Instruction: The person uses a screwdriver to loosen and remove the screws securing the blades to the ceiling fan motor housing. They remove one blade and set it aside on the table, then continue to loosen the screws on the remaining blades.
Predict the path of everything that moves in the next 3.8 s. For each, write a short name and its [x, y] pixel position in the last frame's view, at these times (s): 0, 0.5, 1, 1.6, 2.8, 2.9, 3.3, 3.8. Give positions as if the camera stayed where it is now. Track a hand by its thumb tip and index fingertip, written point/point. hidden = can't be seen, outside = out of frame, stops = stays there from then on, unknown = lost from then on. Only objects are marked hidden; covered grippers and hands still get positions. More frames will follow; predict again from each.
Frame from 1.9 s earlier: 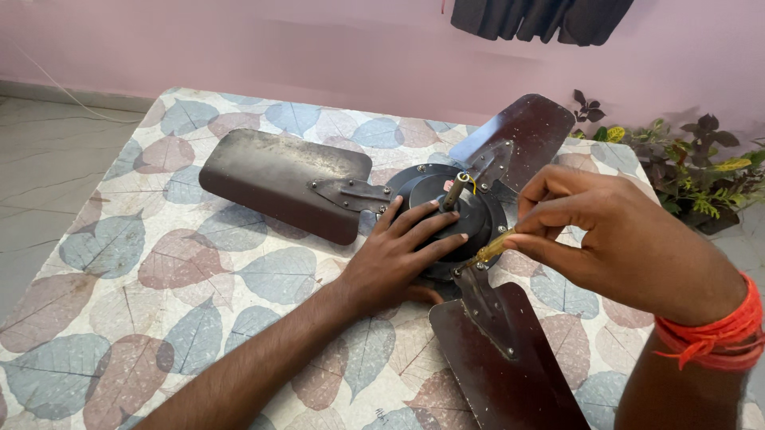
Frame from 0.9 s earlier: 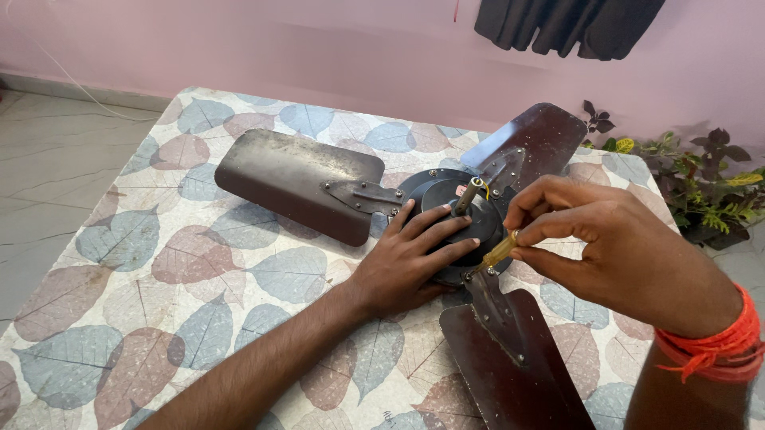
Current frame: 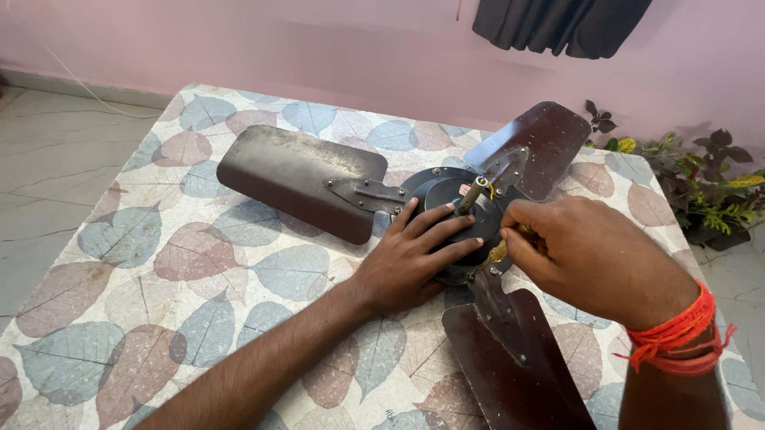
yellow-handled screwdriver: [500, 251] [504, 253] [511, 249] [509, 248] [513, 243] [517, 243] [523, 246] [517, 250]
left hand: [452, 289]/[481, 241] [453, 287]/[481, 240] [451, 287]/[481, 240] [453, 287]/[480, 240] [450, 287]/[481, 240] [446, 285]/[481, 240] [421, 288]/[472, 246] [458, 277]/[466, 264]
right hand: [506, 240]/[521, 247] [507, 254]/[518, 241] [497, 259]/[499, 232] [496, 265]/[507, 238] [500, 254]/[514, 235] [506, 255]/[522, 233] [520, 257]/[532, 233] [499, 265]/[510, 244]

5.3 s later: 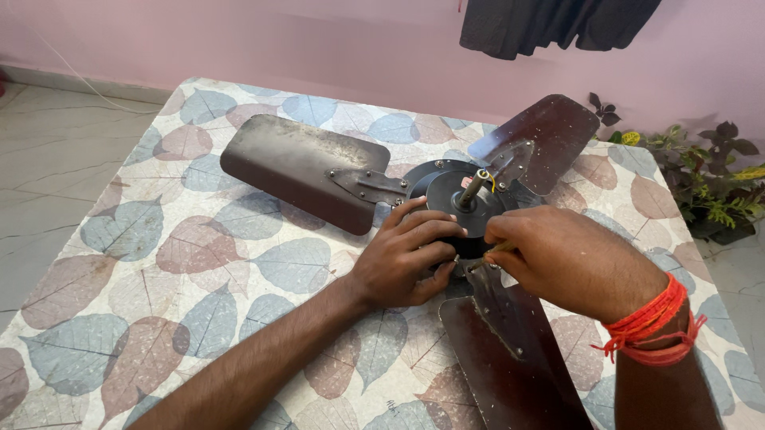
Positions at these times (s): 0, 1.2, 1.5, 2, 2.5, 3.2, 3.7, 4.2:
yellow-handled screwdriver: [500, 248] [512, 244] [511, 244] [515, 244] [514, 246] [513, 252] [502, 257] [533, 240]
left hand: [451, 265]/[453, 257] [312, 333]/[301, 334] [311, 335]/[301, 333] [312, 339]/[305, 331] [333, 357]/[342, 304] [332, 348]/[337, 286] [458, 290]/[471, 254] [497, 232]/[501, 221]
right hand: [481, 266]/[498, 253] [509, 254]/[524, 254] [508, 257]/[525, 252] [511, 257]/[527, 253] [512, 258]/[527, 252] [502, 262]/[516, 262] [505, 254]/[524, 252] [541, 241]/[562, 243]

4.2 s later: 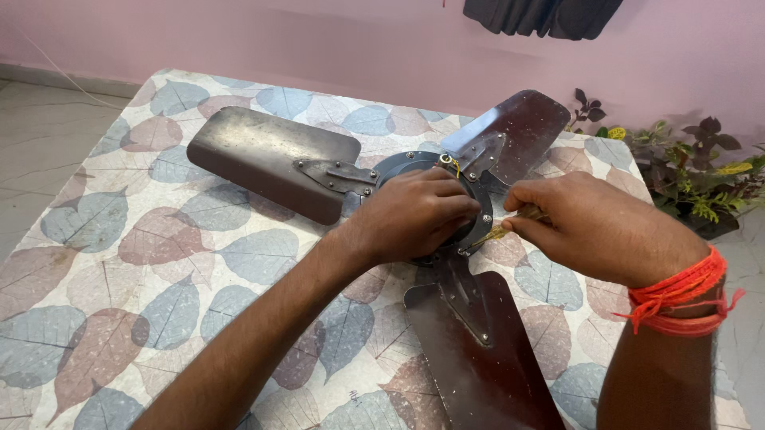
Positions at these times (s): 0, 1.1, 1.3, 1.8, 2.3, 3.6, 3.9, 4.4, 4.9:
yellow-handled screwdriver: [502, 229] [497, 233] [496, 237] [494, 235] [492, 239] [477, 243] [480, 240] [486, 236] [479, 239]
left hand: [469, 221]/[474, 211] [452, 251]/[462, 239] [453, 254]/[459, 247] [438, 247]/[458, 239] [388, 291]/[451, 250] [429, 314]/[438, 260] [429, 313]/[437, 260] [427, 323]/[437, 264] [426, 322]/[435, 264]
right hand: [509, 229]/[530, 232] [500, 233]/[518, 238] [504, 233]/[522, 240] [493, 230]/[511, 235] [485, 232]/[504, 235] [475, 250]/[483, 239] [479, 242]/[488, 239] [477, 250]/[471, 224] [463, 244]/[480, 230]

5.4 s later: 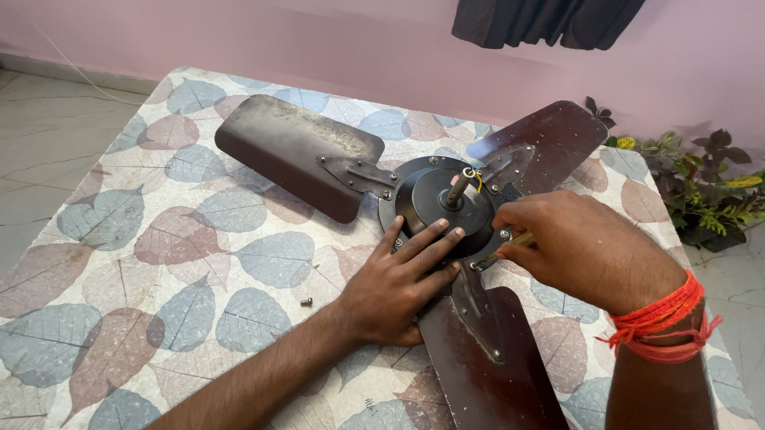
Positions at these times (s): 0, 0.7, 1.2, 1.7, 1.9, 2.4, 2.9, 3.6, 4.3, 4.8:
right hand: [490, 261]/[505, 240] [492, 247]/[506, 235] [493, 252]/[510, 237] [491, 247]/[508, 238] [493, 254]/[513, 244] [494, 258]/[513, 242] [490, 259]/[504, 245] [492, 253]/[515, 245] [483, 255]/[498, 240] [486, 242]/[503, 232]

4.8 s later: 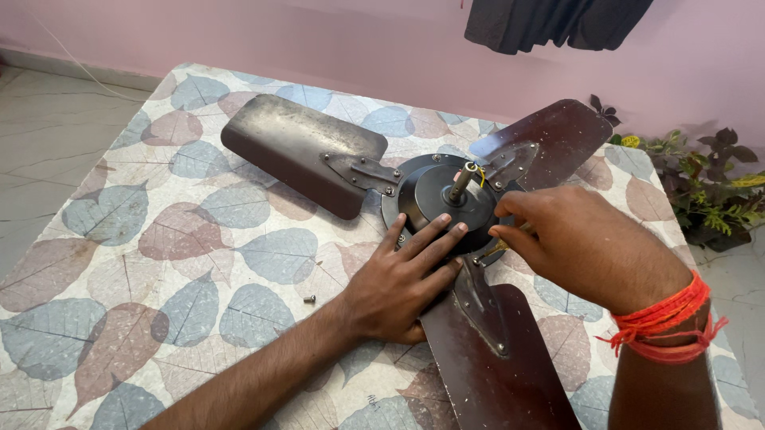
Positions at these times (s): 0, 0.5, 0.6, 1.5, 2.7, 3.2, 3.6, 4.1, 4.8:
yellow-handled screwdriver: [502, 244] [510, 238] [513, 238] [516, 240] [517, 239] [508, 233] [517, 234] [515, 239] [506, 240]
right hand: [491, 239]/[508, 229] [494, 248]/[509, 230] [495, 252]/[505, 233] [495, 257]/[506, 233] [502, 258]/[511, 227] [493, 239]/[484, 210] [497, 242]/[493, 211] [488, 248]/[489, 216] [509, 222]/[525, 208]

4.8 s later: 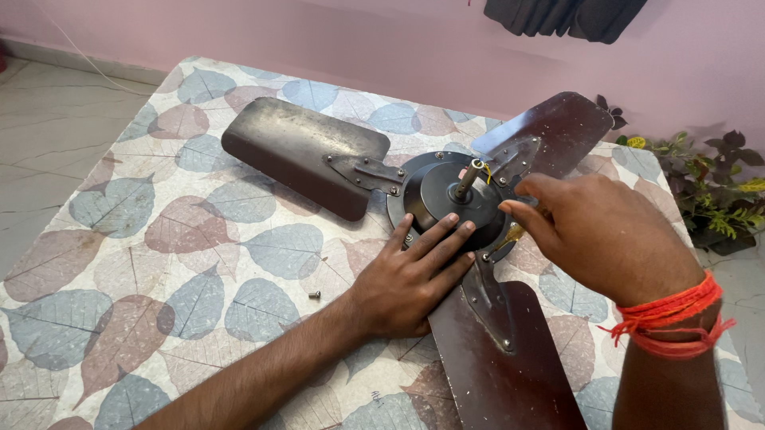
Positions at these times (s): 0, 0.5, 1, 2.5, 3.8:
yellow-handled screwdriver: [513, 234] [524, 229] [523, 229] [530, 229] [535, 229]
right hand: [517, 216]/[533, 203] [512, 239]/[519, 202] [511, 238]/[521, 214] [511, 237]/[518, 215] [519, 236]/[527, 205]

